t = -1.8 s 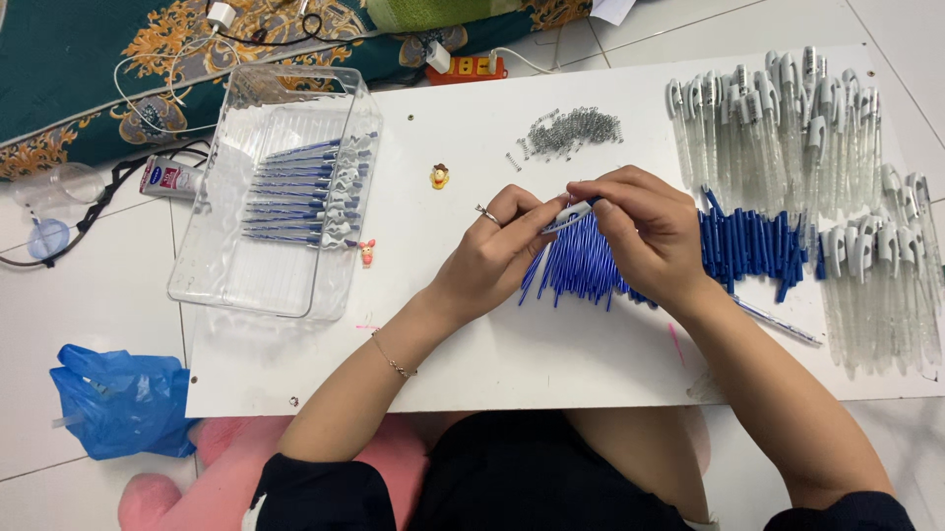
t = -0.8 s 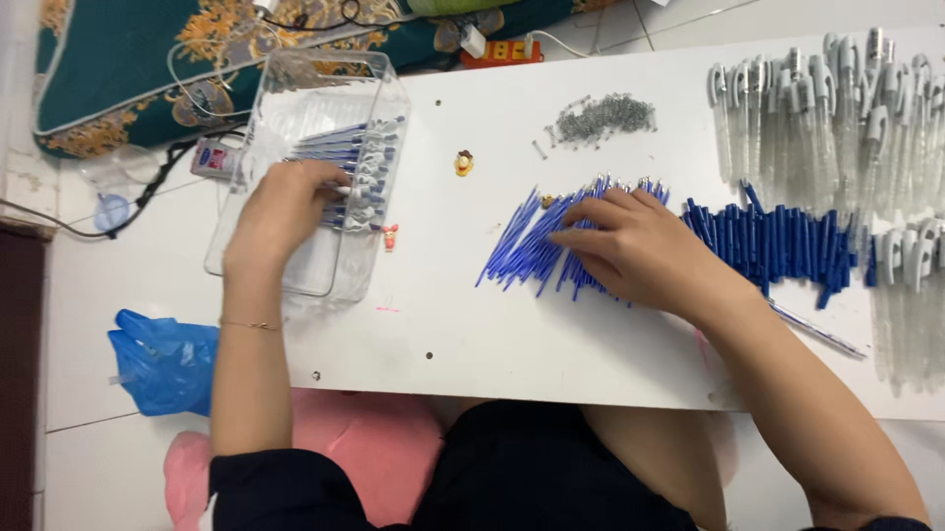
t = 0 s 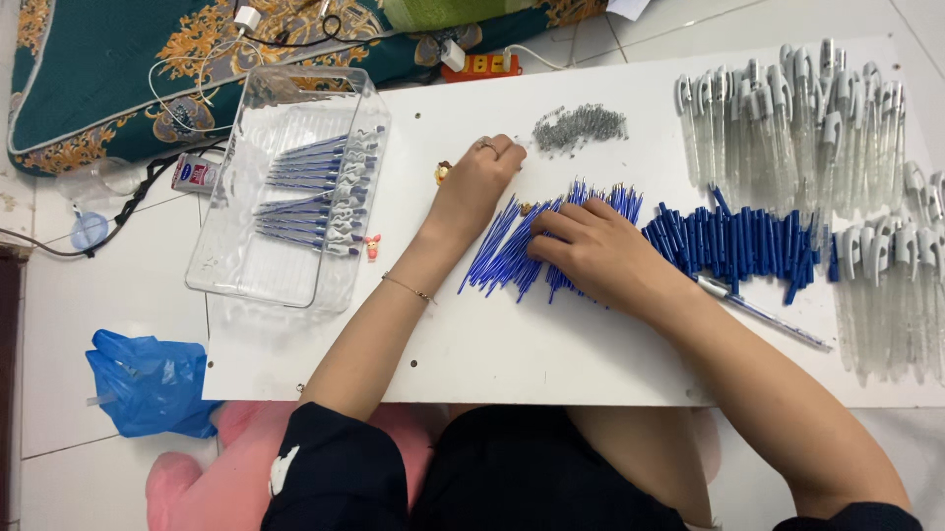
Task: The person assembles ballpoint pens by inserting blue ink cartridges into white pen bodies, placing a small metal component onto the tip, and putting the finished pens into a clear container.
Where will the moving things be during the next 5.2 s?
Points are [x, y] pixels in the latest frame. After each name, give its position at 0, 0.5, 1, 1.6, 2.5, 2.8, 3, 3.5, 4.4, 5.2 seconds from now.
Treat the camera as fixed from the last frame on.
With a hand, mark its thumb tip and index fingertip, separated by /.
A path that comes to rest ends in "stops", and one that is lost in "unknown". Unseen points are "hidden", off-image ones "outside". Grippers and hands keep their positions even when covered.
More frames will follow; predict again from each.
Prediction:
clear pen body with white clip: hidden hidden hidden hidden hidden hidden hidden [625, 189] [549, 186] [543, 177]
blue ink cartridge: hidden hidden hidden [620, 176] [576, 199] [536, 175] [526, 165] [451, 125] [411, 112] [429, 113]
small metal spring: [520, 159] [513, 168] [519, 175] [567, 201] [565, 204] [554, 206] [552, 209] [502, 155] [473, 141] hidden
left hand: [506, 169]/[521, 160] [506, 167]/[511, 161] [513, 174]/[521, 171] [561, 213]/[566, 208] [560, 223]/[575, 211] [546, 201]/[555, 191] [545, 201]/[552, 191] [485, 147]/[480, 132] [445, 129]/[437, 112] [465, 136]/[457, 120]
right hand: [542, 252]/[534, 248] [539, 265]/[534, 263] [539, 262]/[533, 259] [628, 172]/[630, 171] [576, 201]/[572, 200] [683, 139]/[702, 141] [684, 157]/[702, 152] [614, 182]/[620, 183] [578, 197]/[587, 201] [577, 196]/[583, 201]

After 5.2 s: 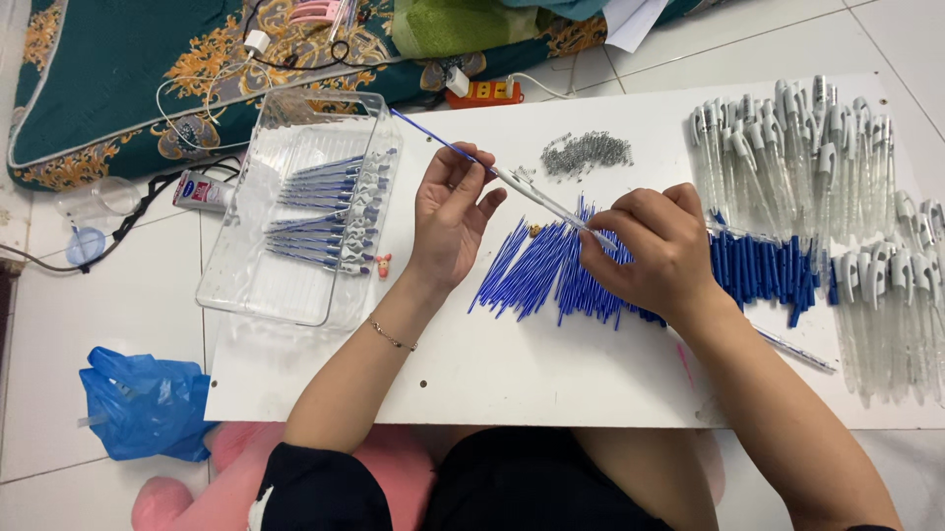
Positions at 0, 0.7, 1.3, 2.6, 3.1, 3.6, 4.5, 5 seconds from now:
clear pen body with white clip: [554, 205] [555, 209] [553, 208] [540, 220] [501, 214] [520, 199] [540, 230] [540, 237]
clear pen body with white clip: hidden hidden hidden [712, 225] [686, 221] [676, 166] [666, 163] [666, 163]
blue ink cartridge: [446, 143] [454, 144] [437, 140] [444, 161] [504, 223] hidden hidden hidden
dark blue pen plunger: hidden hidden hidden hidden hidden hidden [662, 203] [617, 222]
left hand: [479, 165]/[473, 150] [490, 170]/[485, 155] [474, 163]/[470, 147] [505, 195]/[511, 145] [483, 184]/[495, 156] [515, 202]/[533, 178] [553, 232]/[568, 210] [555, 231]/[580, 214]
right hand: [587, 223]/[592, 228] [582, 219]/[586, 222] [583, 221]/[585, 224] [563, 236]/[564, 233] [687, 223]/[700, 226] [673, 168]/[689, 162] [690, 203]/[689, 193] [649, 218]/[642, 212]

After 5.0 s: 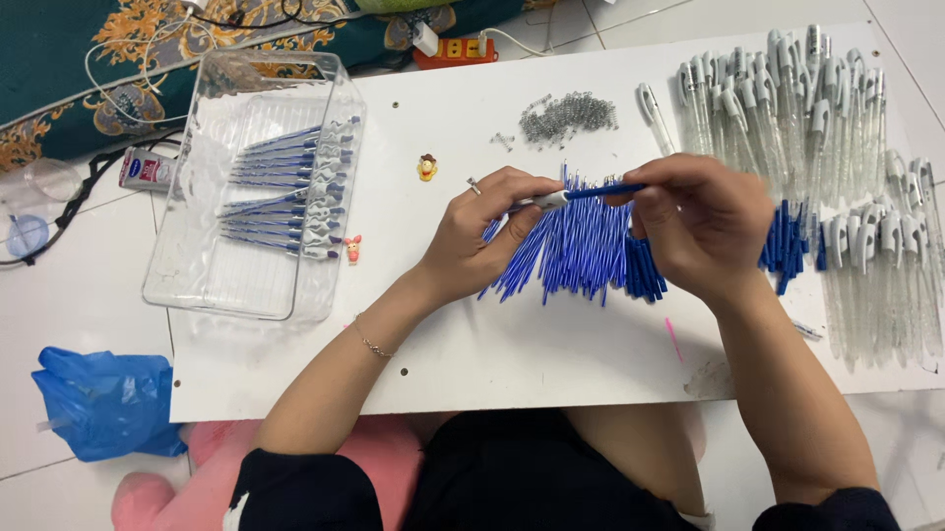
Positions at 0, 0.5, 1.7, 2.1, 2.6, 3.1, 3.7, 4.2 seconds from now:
clear pen body with white clip: [523, 209] [523, 217] [551, 233] [553, 233] [563, 241] [562, 242] [567, 244] [566, 237]
dark blue pen plunger: [605, 190] [597, 194] [597, 207] [605, 187] [613, 191] [609, 188] [619, 194] [610, 186]
left hand: [539, 203]/[565, 183] [538, 208]/[564, 189] [557, 238]/[595, 211] [553, 245]/[591, 209] [567, 253]/[605, 218] [568, 251]/[610, 221] [569, 258]/[609, 221] [567, 248]/[606, 214]
right hand: [640, 185]/[632, 178] [618, 181]/[618, 186] [606, 190]/[592, 209] [612, 183]/[610, 179] [615, 184]/[619, 192] [617, 182]/[608, 182] [618, 189]/[611, 190] [614, 182]/[612, 179]

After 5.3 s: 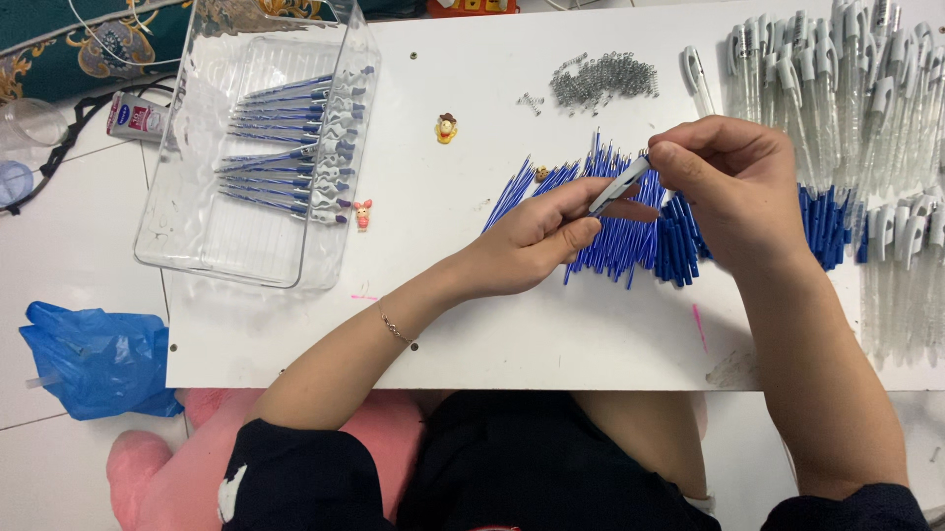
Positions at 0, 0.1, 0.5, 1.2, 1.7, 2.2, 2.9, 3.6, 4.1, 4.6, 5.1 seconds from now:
clear pen body with white clip: [595, 209] [595, 208] [594, 206] [219, 55] [278, 164] hidden hidden hidden hidden hidden hidden
blue ink cartridge: hidden hidden hidden hidden hidden hidden [644, 126] [639, 133] [658, 129] [611, 108] [511, 86]
dark blue pen plunger: [650, 156] [649, 155] [648, 153] [244, 25] hidden hidden hidden hidden hidden hidden hidden
small metal spring: hidden hidden hidden hidden [527, 103] [527, 103] [527, 124] [583, 152] [586, 150] [589, 154] [569, 129]
left hand: [599, 223]/[639, 184] [599, 221]/[639, 185] [600, 221]/[637, 185] [209, 53]/[232, 54] [295, 167]/[303, 137] [518, 142]/[545, 136] [522, 122]/[527, 122] [573, 150]/[582, 150] [575, 152]/[585, 149] [578, 156]/[604, 141] [549, 124]/[557, 113]
right hand: [656, 151]/[659, 146] [656, 149]/[658, 147] [654, 145]/[657, 140] [688, 136]/[694, 100] [584, 222]/[552, 207] [560, 225]/[554, 229] [638, 131]/[644, 121] [630, 136]/[640, 128] [658, 129]/[672, 125] [641, 135]/[650, 114] [699, 96]/[700, 76]

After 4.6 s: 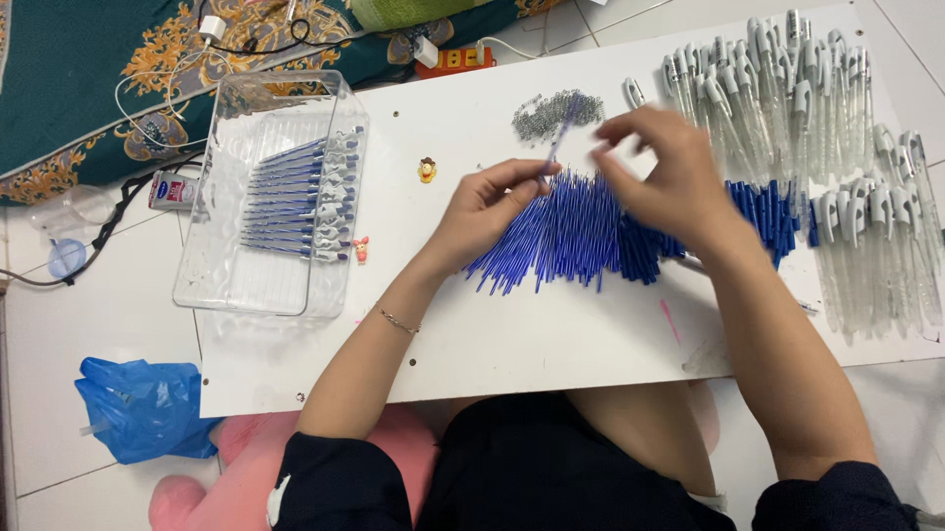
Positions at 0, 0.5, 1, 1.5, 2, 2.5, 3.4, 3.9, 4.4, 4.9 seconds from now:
clear pen body with white clip: [636, 100] [630, 102] [557, 165] [533, 181] [504, 155] [523, 172] [523, 204] [503, 205] [498, 206] [496, 204]
blue ink cartridge: [560, 137] [469, 130] [438, 125] [476, 123] hidden hidden hidden hidden hidden hidden
dark blue pen plunger: hidden hidden hidden hidden hidden [643, 212] [608, 179] [601, 207] [595, 209] [577, 201]
small metal spring: [546, 178] [523, 159] hidden hidden hidden hidden hidden hidden hidden hidden
left hand: [538, 181]/[559, 165] [506, 157]/[512, 147] [476, 139]/[481, 126] [535, 188]/[541, 134] [510, 171]/[523, 140] [533, 185]/[543, 156] [555, 197]/[557, 186] [537, 196]/[530, 214] [537, 197]/[523, 217] [533, 192]/[520, 215]
right hand: [593, 157]/[596, 138] [641, 117]/[638, 101] [579, 166]/[564, 156] [555, 204]/[539, 194] [645, 261]/[670, 259] [640, 225]/[666, 243] [588, 174]/[593, 182] [571, 198]/[578, 212] [571, 200]/[573, 209] [574, 190]/[572, 204]

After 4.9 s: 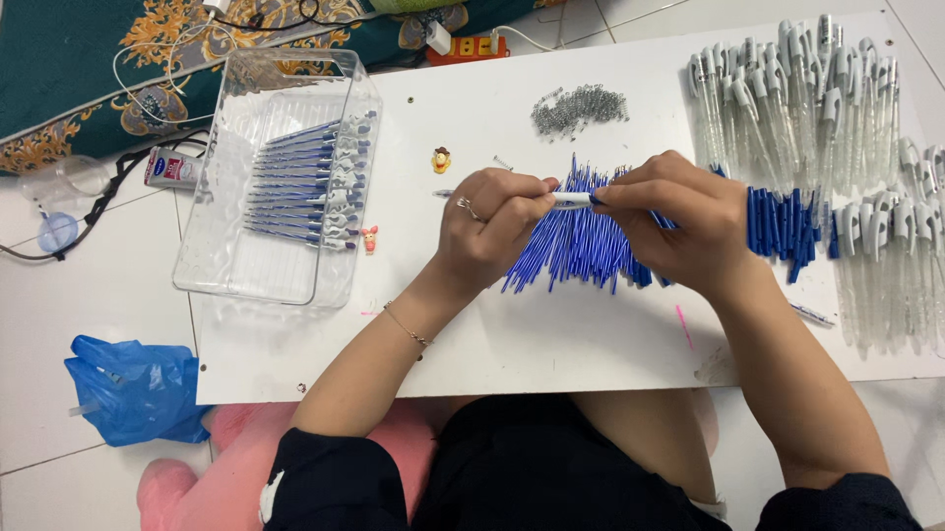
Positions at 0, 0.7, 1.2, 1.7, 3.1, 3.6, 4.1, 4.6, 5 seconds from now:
blue ink cartridge: hidden hidden hidden hidden hidden hidden hidden [571, 172] [592, 160]
small metal spring: [503, 164] [503, 164] [503, 164] [503, 164] [503, 164] [500, 167] [508, 165] [521, 171] [549, 192]
left hand: [559, 187]/[543, 211] [542, 179]/[537, 195] [548, 189]/[529, 185] [547, 189]/[534, 187] [476, 165]/[504, 144] [491, 164]/[494, 166] [500, 169]/[511, 164] [514, 178]/[523, 171] [541, 200]/[553, 190]
right hand: [600, 187]/[597, 202] [611, 179]/[604, 175] [605, 182]/[597, 188] [601, 187]/[599, 181] [532, 248]/[530, 247] [528, 248]/[529, 246] [528, 254]/[529, 250] [561, 198]/[553, 193] [577, 174]/[574, 166]

